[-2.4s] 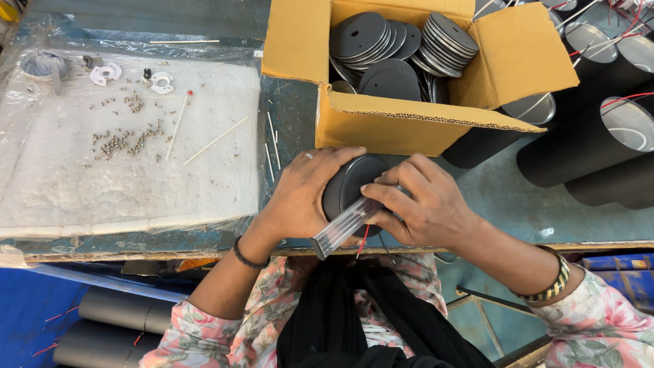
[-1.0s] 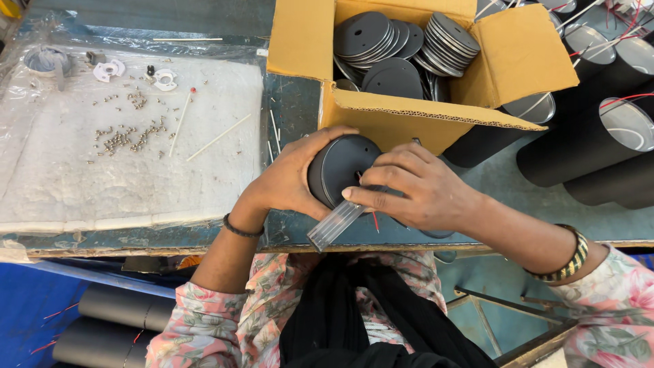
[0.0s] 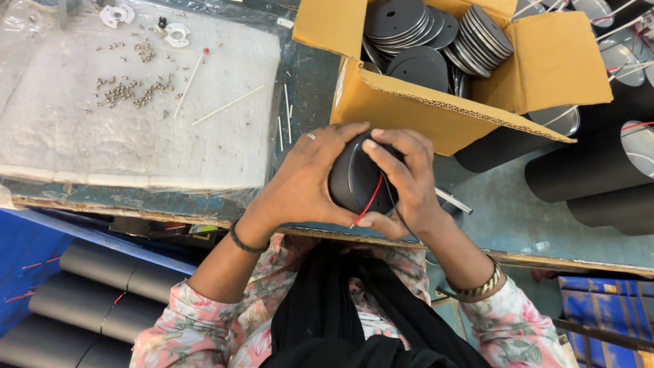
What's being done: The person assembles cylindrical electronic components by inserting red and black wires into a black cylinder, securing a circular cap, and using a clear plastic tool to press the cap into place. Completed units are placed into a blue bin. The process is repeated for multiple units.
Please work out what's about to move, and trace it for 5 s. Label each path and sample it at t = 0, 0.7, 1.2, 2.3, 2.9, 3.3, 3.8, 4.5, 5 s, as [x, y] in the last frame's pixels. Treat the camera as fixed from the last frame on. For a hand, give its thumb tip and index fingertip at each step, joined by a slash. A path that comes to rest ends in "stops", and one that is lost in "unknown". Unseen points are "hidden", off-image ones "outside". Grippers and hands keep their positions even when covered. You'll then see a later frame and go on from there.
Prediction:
black cylinder with red and black wires: [350, 178] [355, 173] [360, 178] [361, 170] [360, 181] [322, 162] [312, 160] [311, 162] [366, 169]
round black cap with holes: [376, 174] [385, 173] [401, 184] [414, 177] [410, 182] [352, 144] [337, 137] [336, 133] [401, 160]
left hand: [363, 219]/[362, 124] [373, 215]/[373, 122] [376, 223]/[399, 135] [396, 216]/[398, 123] [401, 223]/[382, 131] [281, 241]/[257, 224] [245, 212]/[226, 178] [309, 246]/[292, 218] [393, 199]/[371, 119]
right hand: [356, 224]/[372, 147] [372, 218]/[370, 151] [390, 231]/[386, 174] [405, 219]/[397, 181] [389, 215]/[391, 162] [334, 177]/[326, 125] [318, 162]/[310, 116] [319, 156]/[317, 113] [380, 189]/[385, 133]

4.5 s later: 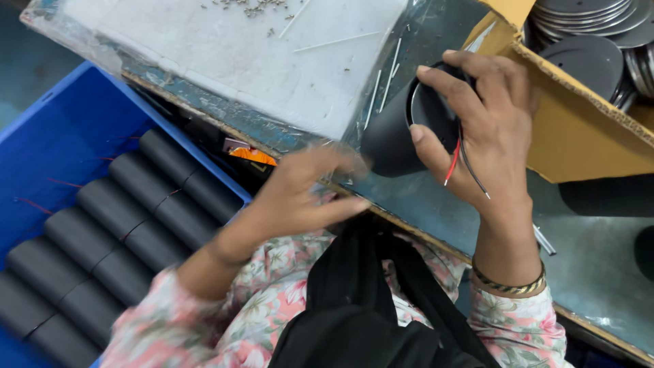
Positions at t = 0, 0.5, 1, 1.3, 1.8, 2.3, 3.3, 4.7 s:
black cylinder with red and black wires: [399, 133] [454, 162] [455, 167] [456, 169] [454, 173] [451, 175] [456, 171] [458, 156]
round black cap with holes: [441, 110] [505, 168] [522, 191] [521, 194] [517, 199] [509, 195] [510, 189] [501, 181]
left hand: [360, 215]/[353, 181] [465, 204]/[488, 108] [476, 214]/[510, 135] [473, 219]/[511, 146] [470, 224]/[504, 148] [469, 219]/[497, 144] [467, 218]/[502, 149] [461, 201]/[482, 118]
right hand: [411, 129]/[430, 81] [466, 190]/[498, 130] [489, 208]/[523, 155] [489, 220]/[522, 165] [480, 222]/[516, 168] [479, 201]/[516, 159] [489, 194]/[521, 166] [467, 202]/[483, 164]

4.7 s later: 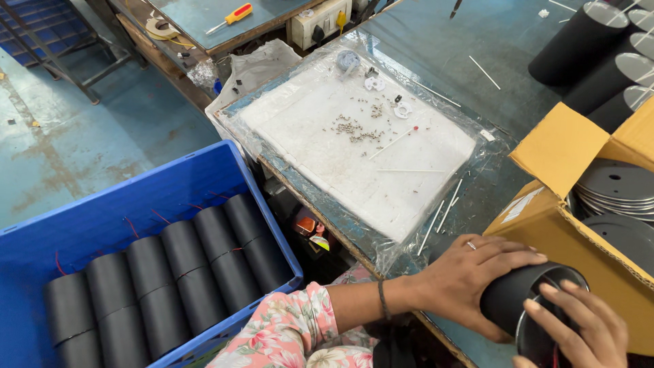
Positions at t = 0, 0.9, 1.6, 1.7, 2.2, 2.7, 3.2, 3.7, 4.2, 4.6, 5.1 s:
black cylinder with red and black wires: [506, 291] [502, 299] [499, 299] [502, 297] [498, 292] [494, 305] [492, 305] [501, 310] [500, 305] [499, 301] [497, 312]
round black cap with holes: [552, 332] [556, 331] [550, 326] [556, 326] [546, 313] [542, 331] [543, 339] [548, 338] [559, 340] [558, 329] [546, 334]
left hand: [507, 341]/[532, 261] [507, 351]/[542, 279] [503, 349]/[531, 273] [502, 348]/[531, 272] [496, 341]/[522, 265] [487, 348]/[526, 278] [487, 355]/[524, 288] [495, 355]/[528, 287] [505, 360]/[530, 293] [514, 360]/[525, 288] [483, 353]/[548, 278]
right hand: [513, 345]/[532, 308] [532, 335]/[559, 305] [509, 333]/[542, 301] [515, 337]/[543, 302] [515, 331]/[532, 290] [524, 335]/[545, 299] [504, 342]/[545, 309] [509, 344]/[545, 313] [535, 337]/[567, 311] [537, 326]/[565, 300] [510, 346]/[543, 309]

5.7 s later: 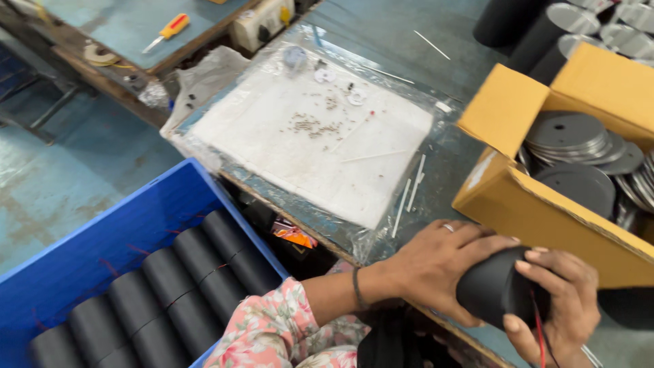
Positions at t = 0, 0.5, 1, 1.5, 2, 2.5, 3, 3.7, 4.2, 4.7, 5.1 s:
black cylinder with red and black wires: [482, 282] [453, 275] [454, 278] [442, 251] [443, 271] [458, 287] [481, 281] [444, 262] [448, 286] [449, 291] [459, 297]
round black cap with holes: [527, 291] [510, 299] [510, 305] [475, 260] [477, 287] [495, 304] [524, 291] [474, 275] [496, 322] [503, 330] [521, 332]
clear plastic bar tool with pins: [569, 329] [569, 329] [569, 329] [569, 329] [569, 329] [569, 329] [569, 329] [540, 289] [545, 339] [530, 334] [541, 336]
left hand: [479, 325]/[511, 240] [474, 328]/[487, 251] [474, 330]/[490, 255] [434, 298]/[459, 211] [437, 319]/[468, 237] [442, 328]/[499, 253] [470, 323]/[505, 233] [437, 308]/[460, 222] [455, 338]/[478, 270] [458, 344]/[491, 283] [469, 349]/[507, 285]
right hand: [504, 308]/[525, 263] [490, 314]/[511, 268] [491, 317]/[512, 269] [462, 312]/[504, 244] [447, 301]/[484, 252] [463, 328]/[490, 279] [525, 328]/[564, 294] [538, 336]/[544, 303] [510, 364]/[559, 321] [509, 353]/[541, 311] [522, 348]/[556, 309]

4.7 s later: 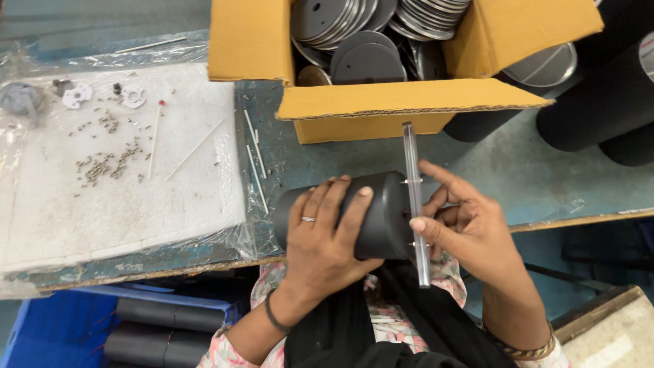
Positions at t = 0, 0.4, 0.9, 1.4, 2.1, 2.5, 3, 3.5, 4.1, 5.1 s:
black cylinder with red and black wires: [345, 217] [356, 215] [367, 201] [367, 195] [358, 198] [353, 192] [343, 181] [358, 178] [350, 191] [353, 204]
round black cap with holes: [400, 215] [412, 207] [419, 190] [401, 179] [386, 179] [384, 178] [385, 165] [375, 167] [397, 181] [391, 204]
clear plastic bar tool with pins: [416, 204] [424, 200] [431, 169] [412, 186] [406, 180] [418, 189] [403, 177] [463, 137] hidden hidden
left hand: [382, 248]/[365, 189] [391, 244]/[378, 181] [408, 231]/[383, 166] [382, 234]/[363, 150] [369, 230]/[381, 164] [377, 225]/[372, 165] [402, 199]/[382, 162] [388, 202]/[367, 160] [403, 231]/[384, 154] [374, 251]/[359, 156]
right hand: [418, 224]/[423, 171] [425, 212]/[431, 162] [442, 189]/[437, 151] [421, 181]/[410, 178] [424, 195]/[403, 193] [427, 174]/[418, 165] [420, 168]/[403, 163] [451, 152]/[459, 119] [414, 213]/[406, 159] [398, 247]/[376, 194]

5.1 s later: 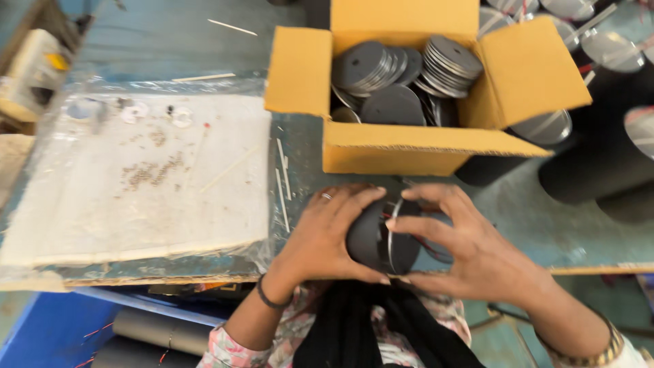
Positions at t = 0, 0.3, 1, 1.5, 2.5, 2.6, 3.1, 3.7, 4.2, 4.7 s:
black cylinder with red and black wires: [368, 233] [364, 231] [368, 235] [360, 235] [368, 216] [365, 219] [363, 225] [361, 224] [356, 231] [367, 218]
left hand: [384, 281]/[378, 189] [384, 282]/[372, 190] [392, 286]/[379, 191] [398, 289]/[381, 198] [376, 256]/[381, 188] [376, 258]/[379, 191] [377, 264]/[377, 200] [378, 267]/[376, 198] [381, 279]/[366, 222] [363, 258]/[378, 184]
right hand: [408, 279]/[392, 224] [401, 280]/[383, 218] [408, 284]/[388, 222] [415, 289]/[397, 220] [412, 268]/[393, 212] [411, 271]/[394, 213] [408, 278]/[394, 221] [408, 277]/[392, 219] [405, 287]/[383, 230] [412, 274]/[385, 238]

